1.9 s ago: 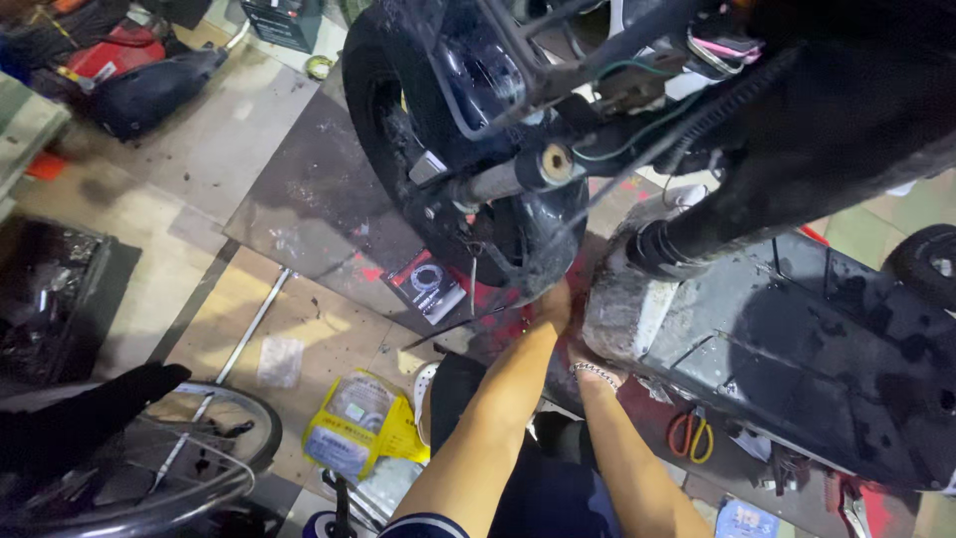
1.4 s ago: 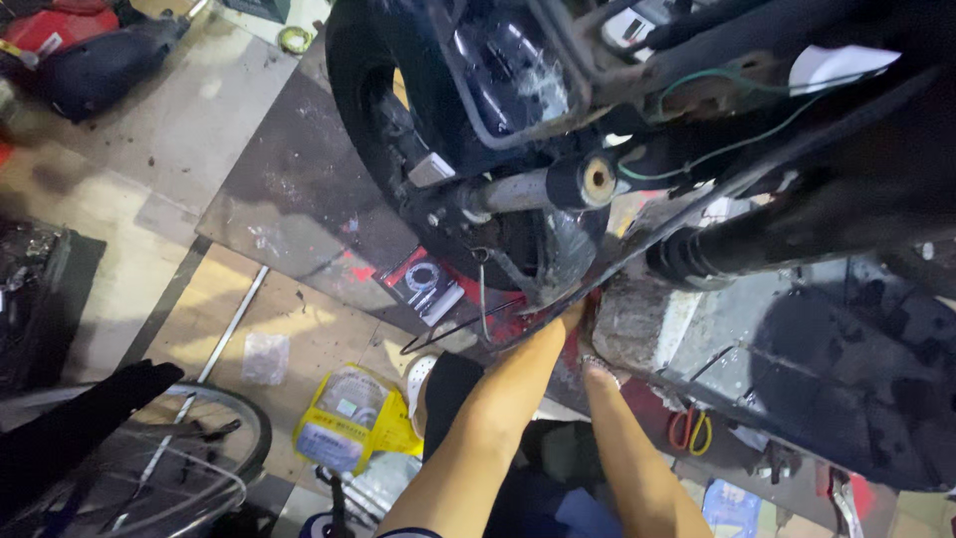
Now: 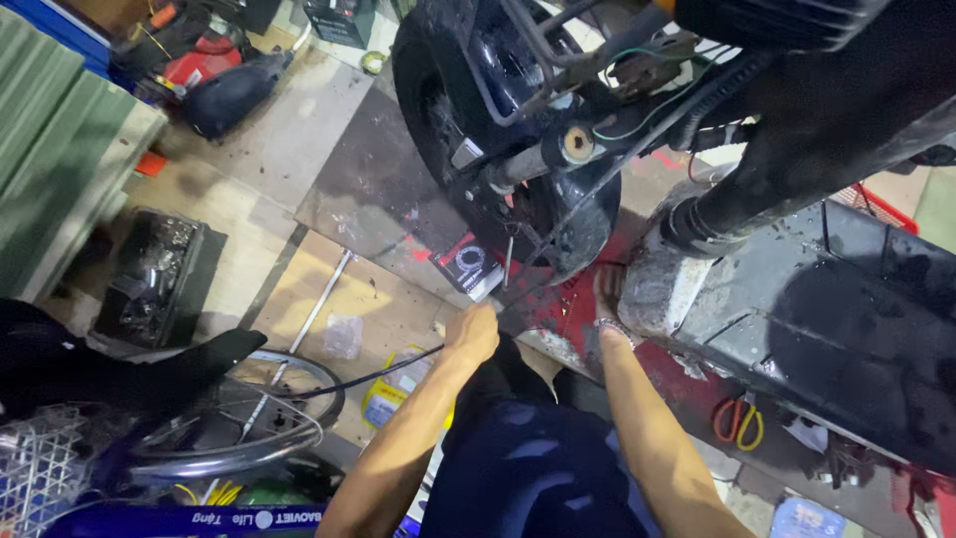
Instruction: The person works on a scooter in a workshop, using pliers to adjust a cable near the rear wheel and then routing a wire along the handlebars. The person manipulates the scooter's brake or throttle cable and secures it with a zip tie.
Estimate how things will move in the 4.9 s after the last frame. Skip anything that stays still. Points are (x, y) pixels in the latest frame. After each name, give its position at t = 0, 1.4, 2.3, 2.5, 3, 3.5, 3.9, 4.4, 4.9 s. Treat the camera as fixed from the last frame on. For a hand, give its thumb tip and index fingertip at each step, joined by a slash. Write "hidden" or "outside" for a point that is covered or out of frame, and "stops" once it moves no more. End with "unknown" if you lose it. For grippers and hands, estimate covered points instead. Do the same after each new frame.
black brake cable: (436, 351) (611, 370) (567, 99) outside hidden outside (880, 172) outside (769, 323)
left hand: (496, 329)/(490, 330) (549, 430)/(575, 405) (360, 124)/(342, 87) outside outside (722, 250)/(790, 221) (591, 227)/(628, 210) (464, 14)/outside outside
right hand: (646, 288)/(634, 257) (713, 237)/(689, 245) (699, 103)/(682, 118) (695, 128)/(675, 156) outside outside outside outside (721, 361)/(745, 325)

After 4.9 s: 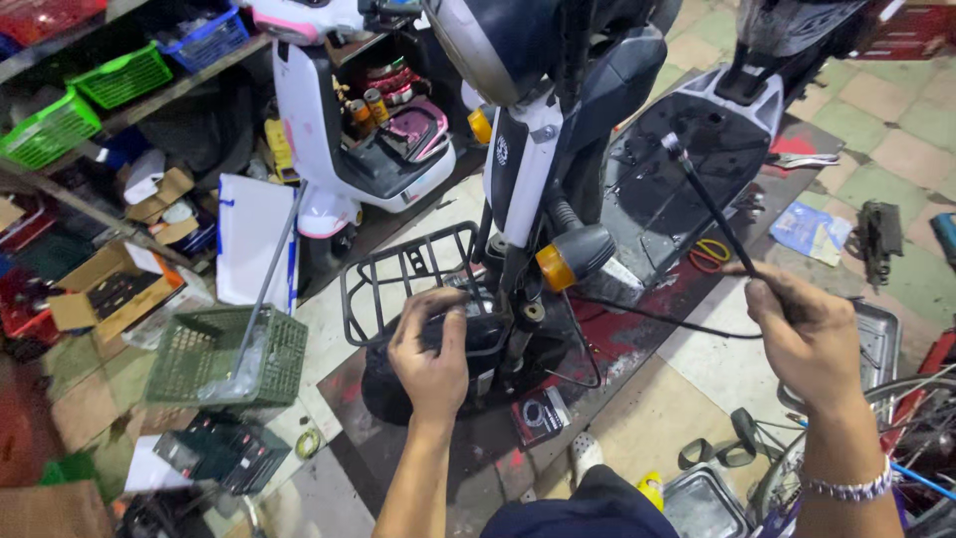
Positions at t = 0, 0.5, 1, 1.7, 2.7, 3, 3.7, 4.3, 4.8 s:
black brake cable: (739, 262) (718, 293) (720, 286) (707, 288) (687, 184) (654, 184) outside outside outside
left hand: (456, 309)/(457, 297) (488, 284)/(495, 275) (489, 267)/(496, 258) (488, 237)/(492, 227) (683, 75)/(704, 19) (725, 21)/outside outside outside outside
right hand: (750, 289)/(735, 271) (717, 317)/(707, 299) (717, 310)/(707, 292) (703, 304)/(693, 286) (674, 223)/(654, 208) (624, 208)/(609, 198) unknown

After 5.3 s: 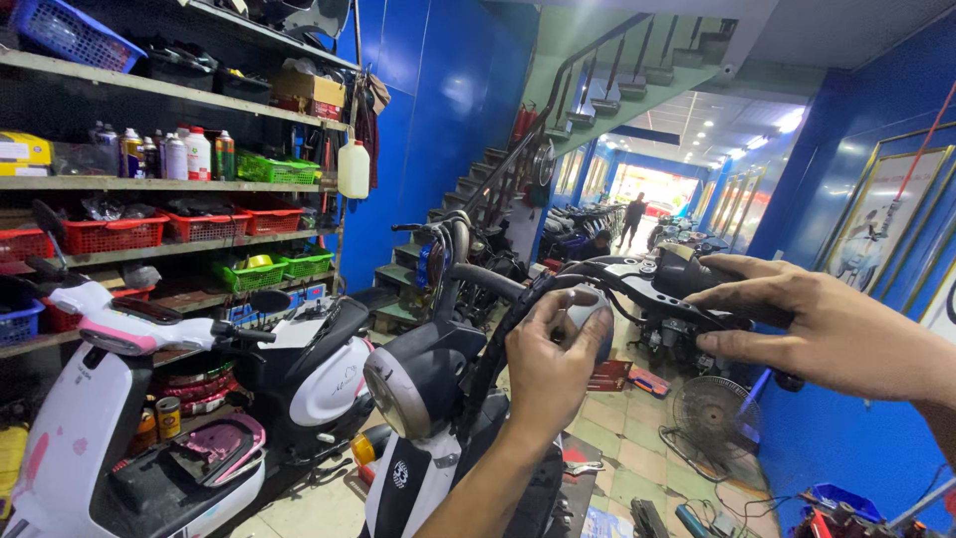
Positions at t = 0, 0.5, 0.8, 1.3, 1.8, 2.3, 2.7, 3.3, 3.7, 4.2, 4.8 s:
black brake cable: (583, 311) (619, 306) (610, 313) (634, 324) (589, 344) (590, 320) (593, 344) (566, 327) (577, 315) (598, 291) (569, 275)
left hand: (607, 312)/(595, 301) (631, 296)/(624, 298) (634, 304)/(626, 304) (647, 328)/(635, 317) (614, 339)/(614, 346) (599, 329)/(603, 317) (596, 338)/(584, 325) (562, 338)/(571, 353) (563, 316)/(571, 337) (583, 295)/(593, 314) (566, 275)/(555, 287)
right hand: (701, 350)/(695, 311) (726, 328)/(702, 293) (726, 331)/(696, 295) (719, 336)/(690, 297) (716, 338)/(695, 294) (724, 368)/(752, 319) (605, 338)/(592, 316) (593, 316)/(580, 310) (601, 308)/(590, 300) (623, 296)/(615, 286) (685, 312)/(770, 289)

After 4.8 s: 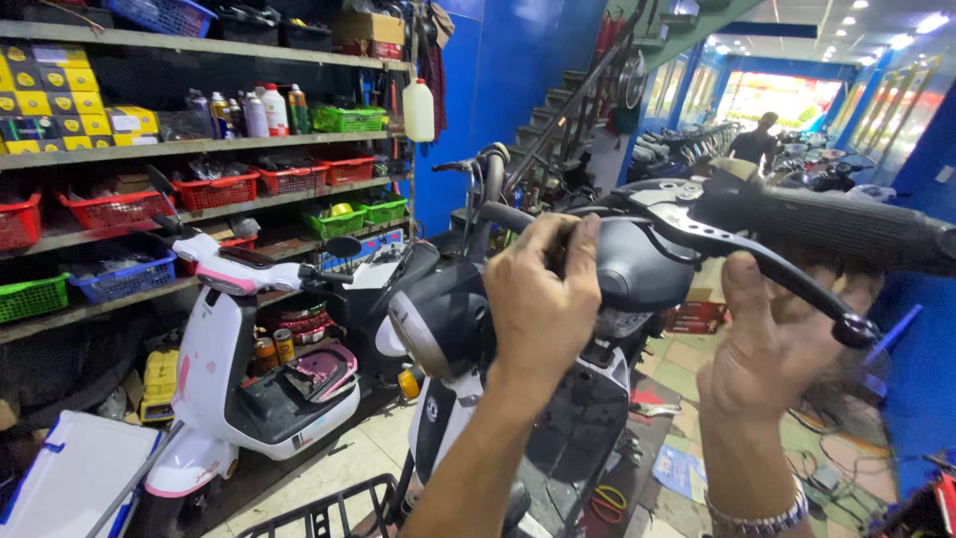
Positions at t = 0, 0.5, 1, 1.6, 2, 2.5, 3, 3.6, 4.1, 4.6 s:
black brake cable: (597, 221) (603, 207) (555, 245) (515, 354) (509, 340) (504, 378) (502, 360) (488, 415) (477, 410) (489, 421)
left hand: (593, 221)/(583, 235) (614, 201)/(594, 209) (573, 245)/(563, 231) (574, 235)/(590, 203) (569, 228)/(592, 192) (581, 243)/(605, 221) (574, 226)/(577, 182) (404, 431)/(399, 422) (429, 485)/(426, 479) (424, 486)/(420, 482)
right hand: (738, 256)/(856, 223) (714, 248)/(836, 217) (733, 250)/(907, 246) (743, 274)/(742, 272) (745, 244)/(752, 243) (746, 274)/(758, 257) (733, 294)/(758, 274) (488, 467)/(479, 459) (482, 474)/(475, 450) (478, 505)/(477, 468)

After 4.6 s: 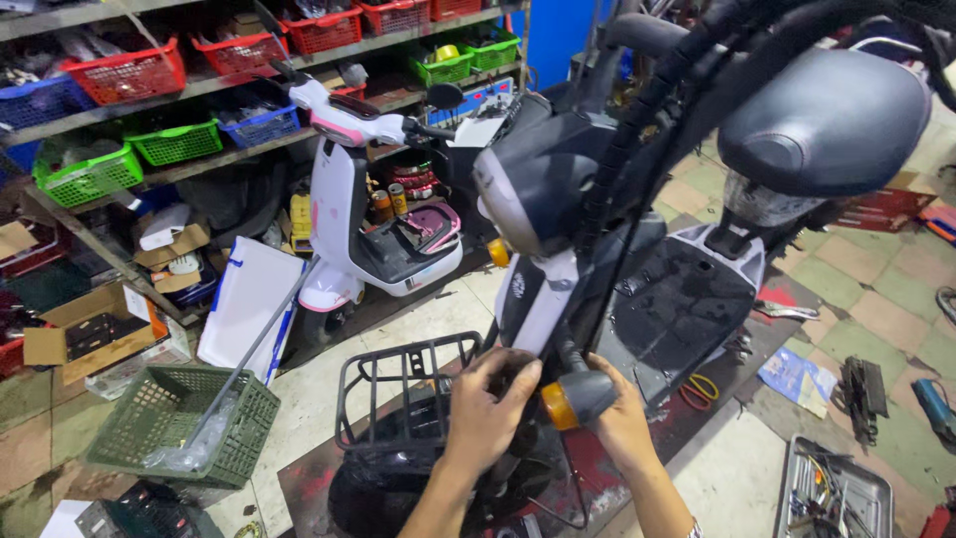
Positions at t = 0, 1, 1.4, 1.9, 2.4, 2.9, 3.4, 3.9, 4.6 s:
black brake cable: (602, 314) (561, 310) (617, 343) (681, 382) (681, 382) (681, 382) (658, 374) (699, 341) (689, 425)
left hand: (535, 365)/(530, 359) (517, 362)/(512, 357) (579, 402)/(573, 400) (722, 527)/(706, 509) (774, 482)/(752, 469) (681, 444)/(648, 434) (627, 389)/(604, 390) (682, 349)/(666, 352) (633, 402)/(612, 415)
right hand: (579, 391)/(581, 357) (575, 371)/(565, 340) (632, 462)/(624, 454) (673, 499)/(665, 493) (769, 461)/(754, 473) (758, 449)/(743, 446) (729, 453)/(715, 450) (698, 457)/(687, 453) (747, 415)/(736, 412)

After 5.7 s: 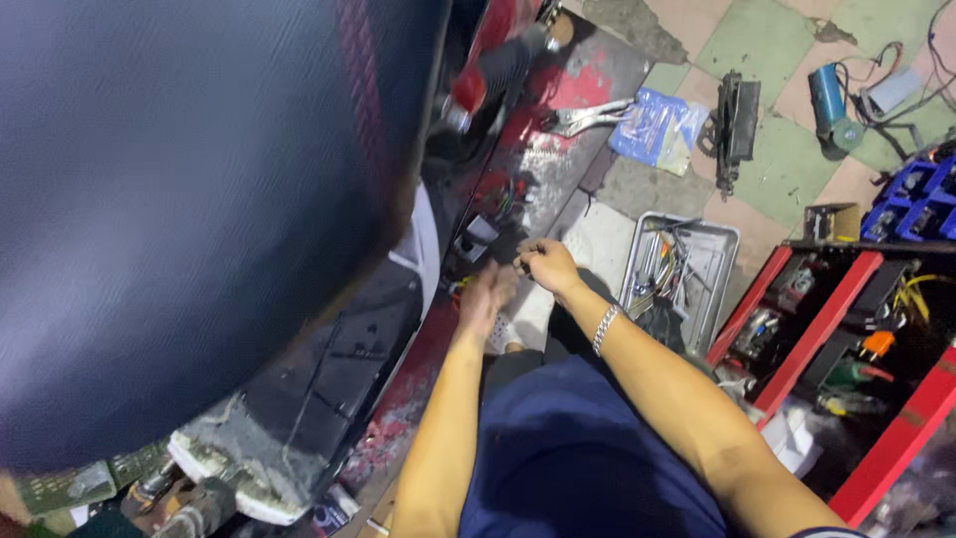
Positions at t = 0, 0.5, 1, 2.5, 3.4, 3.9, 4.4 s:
black brake cable: hidden (480, 177) hidden outside stops
left hand: (489, 268)/(498, 270) (458, 209)/(460, 200) (451, 202)/(446, 201) (417, 447)/(418, 433) (410, 459)/(412, 446) (412, 467)/(413, 453) (405, 458)/(407, 445)
right hand: (524, 255)/(517, 252) (559, 177)/(561, 185) (547, 194)/(546, 201) (470, 413)/(471, 407) (452, 434)/(451, 428) (450, 440)/(450, 436) (451, 430)/(451, 425)

